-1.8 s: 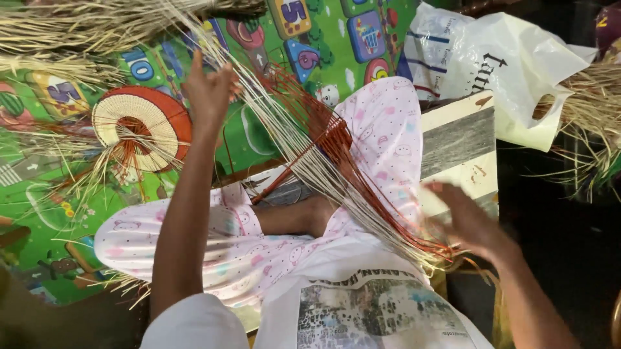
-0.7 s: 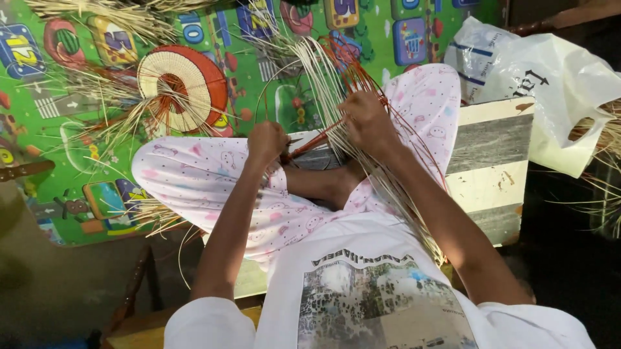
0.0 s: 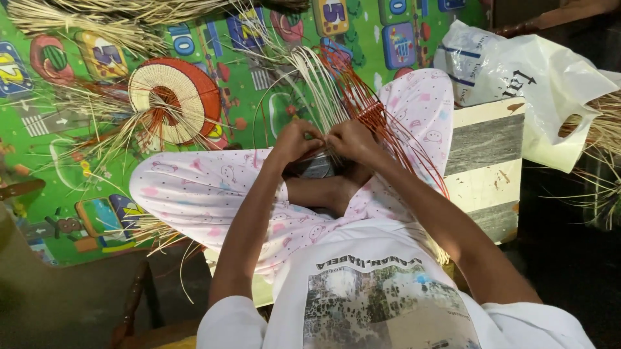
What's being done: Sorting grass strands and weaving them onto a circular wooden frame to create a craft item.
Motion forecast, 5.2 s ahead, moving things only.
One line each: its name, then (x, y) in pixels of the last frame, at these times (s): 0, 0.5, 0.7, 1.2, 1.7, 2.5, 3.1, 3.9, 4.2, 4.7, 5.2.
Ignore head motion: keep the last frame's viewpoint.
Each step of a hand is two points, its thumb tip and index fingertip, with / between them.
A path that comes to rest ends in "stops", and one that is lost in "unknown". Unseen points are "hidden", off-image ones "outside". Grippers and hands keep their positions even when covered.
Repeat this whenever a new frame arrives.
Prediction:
right hand: (328, 137)/(333, 143) (312, 131)/(314, 131) (335, 146)/(345, 144) (333, 143)/(344, 147) (326, 142)/(329, 142) (333, 144)/(344, 147) (322, 113)/(325, 112) (316, 136)/(331, 147) (317, 136)/(327, 128) (324, 133)/(346, 143) (327, 117)/(331, 118)

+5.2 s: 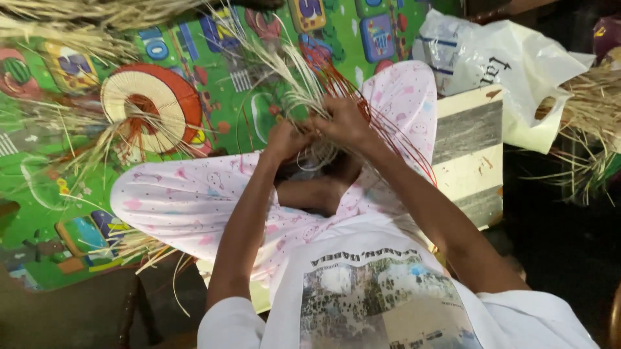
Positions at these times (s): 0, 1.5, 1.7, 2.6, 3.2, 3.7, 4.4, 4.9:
left hand: (316, 133)/(309, 134) (316, 133)/(312, 132) (320, 134)/(309, 133) (324, 131)/(311, 131) (323, 126)/(313, 128) (327, 131)/(319, 128) (329, 121)/(316, 129) (325, 126)/(311, 134)
right hand: (313, 117)/(318, 118) (312, 134)/(318, 124) (310, 124)/(313, 121) (309, 118)/(325, 117) (308, 133)/(324, 120) (326, 129)/(339, 128) (317, 120)/(331, 127) (337, 141)/(336, 125)

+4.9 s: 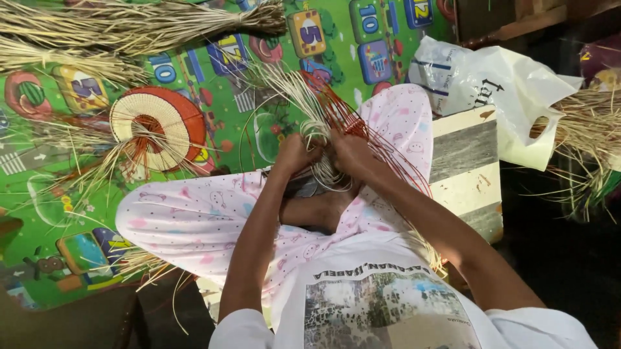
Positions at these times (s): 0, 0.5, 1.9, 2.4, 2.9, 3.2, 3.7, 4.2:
left hand: (324, 146)/(311, 154) (325, 145)/(313, 149) (332, 145)/(321, 144) (339, 140)/(311, 147) (329, 146)/(317, 151) (334, 137)/(314, 146) (333, 138)/(310, 147) (333, 146)/(315, 147)
right hand: (336, 160)/(335, 145) (324, 151)/(330, 143) (325, 123)/(333, 114) (327, 131)/(336, 119) (337, 151)/(340, 140) (322, 142)/(335, 127) (331, 131)/(335, 123) (336, 143)/(339, 129)

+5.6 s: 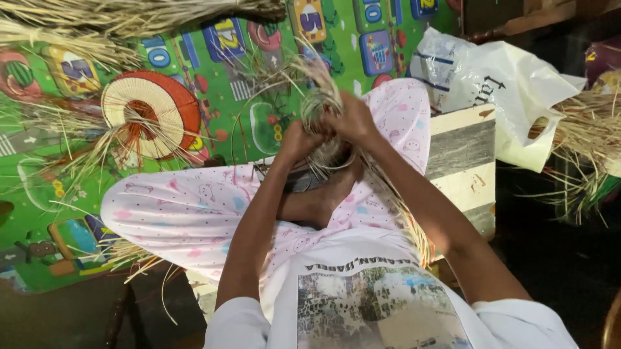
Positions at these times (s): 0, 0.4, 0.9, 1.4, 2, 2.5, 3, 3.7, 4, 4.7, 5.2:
partly woven piece with long cream and red grass strands: (320, 116) (323, 125) (329, 120) (327, 122) (328, 117) (329, 123) (334, 118) stops
left hand: (330, 135)/(320, 135) (330, 137)/(315, 139) (333, 128)/(314, 137) (332, 135)/(320, 138) (335, 130)/(325, 137) (337, 129)/(321, 141) (340, 127)/(323, 138) (342, 123)/(322, 140) (341, 127)/(328, 137) (341, 125)/(324, 137) (348, 134)/(331, 139)
right hand: (317, 122)/(328, 102) (334, 142)/(337, 130) (319, 115)/(330, 116) (335, 137)/(340, 122) (331, 125)/(337, 112) (334, 142)/(347, 139) (336, 115)/(345, 105) (329, 118)/(346, 111) (338, 110)/(346, 106) (340, 122)/(347, 102) (344, 124)/(350, 110)

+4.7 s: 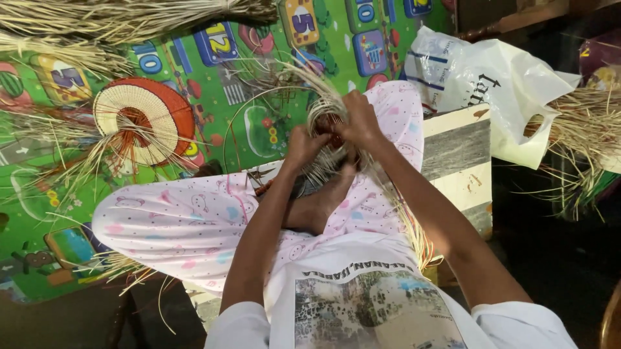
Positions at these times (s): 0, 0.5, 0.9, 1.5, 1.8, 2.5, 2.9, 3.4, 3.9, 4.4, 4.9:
left hand: (333, 131)/(316, 145) (340, 140)/(324, 146) (331, 131)/(323, 135) (335, 134)/(319, 144) (334, 122)/(314, 136) (331, 124)/(323, 131) (343, 129)/(335, 130) (342, 132)/(332, 131) (341, 127)/(337, 125) (337, 124)/(332, 127) (344, 124)/(335, 123)
right hand: (332, 128)/(339, 108) (337, 130)/(342, 115) (325, 135)/(332, 121) (337, 130)/(346, 119) (328, 132)/(334, 119) (333, 129)/(345, 123) (343, 109)/(347, 99) (345, 127)/(347, 115) (338, 118)/(351, 97) (332, 132)/(339, 119) (342, 110)/(344, 94)

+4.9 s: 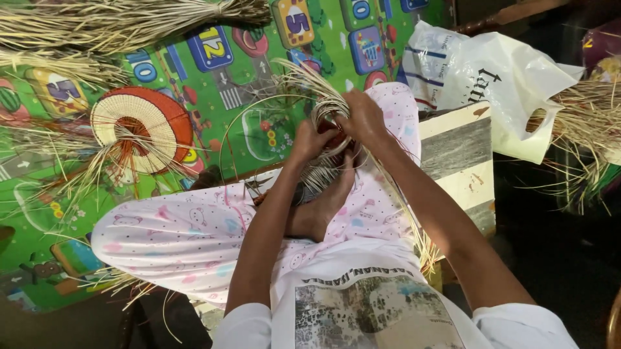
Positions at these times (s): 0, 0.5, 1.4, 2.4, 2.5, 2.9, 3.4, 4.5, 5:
partly woven piece with long cream and red grass strands: (330, 126) (332, 130) (336, 134) (340, 130) (340, 129) (341, 132) (342, 132) (349, 110) (348, 104)
left hand: (341, 133)/(332, 132) (331, 129)/(327, 131) (342, 135)/(333, 135) (344, 131)/(334, 134) (342, 135)/(333, 138) (343, 133)/(334, 138) (336, 123)/(341, 123) (321, 24)/outside outside
right hand: (339, 119)/(340, 102) (336, 135)/(346, 125) (350, 141)/(351, 123) (347, 126)/(350, 118) (348, 121)/(354, 114) (345, 131)/(357, 125) (349, 132)/(347, 106) (385, 114)/(387, 102) (401, 121)/(400, 115)

